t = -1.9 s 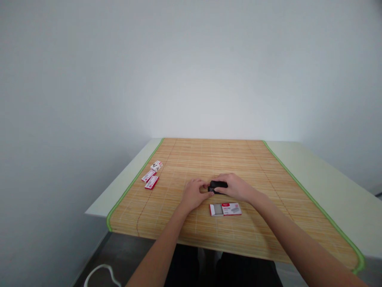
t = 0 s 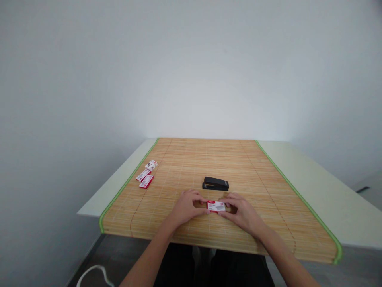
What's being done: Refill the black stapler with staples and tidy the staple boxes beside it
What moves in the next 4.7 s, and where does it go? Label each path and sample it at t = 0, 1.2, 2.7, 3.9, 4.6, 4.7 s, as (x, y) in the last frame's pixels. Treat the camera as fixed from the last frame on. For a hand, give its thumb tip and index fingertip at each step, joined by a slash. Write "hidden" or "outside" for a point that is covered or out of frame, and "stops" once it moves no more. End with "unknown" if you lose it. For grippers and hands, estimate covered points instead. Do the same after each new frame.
black stapler: (215, 184) (229, 199) (229, 198) (222, 193) stops
red and white staple box: (216, 206) (213, 203) (210, 203) (214, 199) (216, 201) (216, 201)
left hand: (211, 214)/(209, 204) (215, 223)/(213, 191) (213, 213)/(210, 196) (217, 209)/(215, 194) (220, 212)/(218, 196) (220, 213)/(218, 196)
right hand: (221, 212)/(219, 205) (227, 206)/(240, 190) (230, 210)/(233, 193) (226, 202)/(223, 197) stops

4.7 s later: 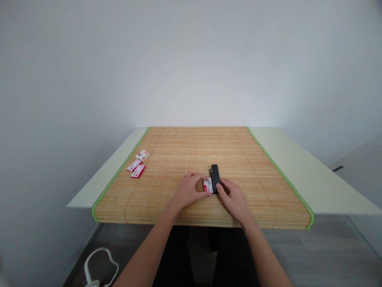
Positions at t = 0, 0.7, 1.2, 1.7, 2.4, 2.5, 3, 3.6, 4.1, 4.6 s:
red and white staple box: (138, 171) (138, 171) (138, 172) (163, 176) (206, 184) stops
red and white staple box: (134, 166) (134, 166) (134, 166) (134, 166) (134, 166) (134, 166) (134, 166) (134, 166) (134, 166) (161, 172)
left hand: (211, 195)/(209, 181) (211, 196)/(208, 178) (141, 175)/(131, 174) unknown
right hand: (219, 185)/(216, 183) (227, 181)/(223, 178) (244, 177)/(239, 174) (244, 177)/(238, 174) (239, 180)/(235, 177) (239, 180)/(235, 177) (233, 184)/(228, 180) (222, 188)/(220, 193) (229, 182)/(223, 187) (230, 182)/(223, 182)

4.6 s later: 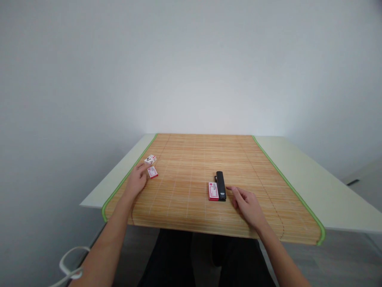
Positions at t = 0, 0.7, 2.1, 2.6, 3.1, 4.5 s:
red and white staple box: (168, 176) (211, 188) stops
small white patterned box: (150, 159) (150, 159) (150, 160) (166, 167) (191, 173) (212, 175)
right hand: (234, 189)/(228, 189) (230, 192)/(225, 190) (228, 193)/(225, 187) (230, 192)/(225, 187) (228, 193)/(225, 186) (228, 187)/(226, 176)

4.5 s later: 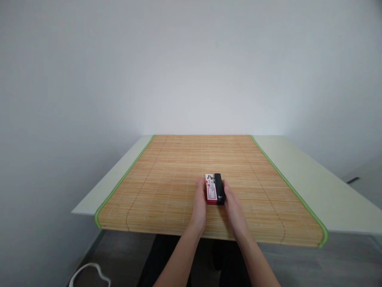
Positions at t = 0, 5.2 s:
red and white staple box: (211, 192) (264, 191)
small white patterned box: (209, 179) (256, 178)
left hand: (200, 180)/(211, 176) (271, 205)/(257, 183)

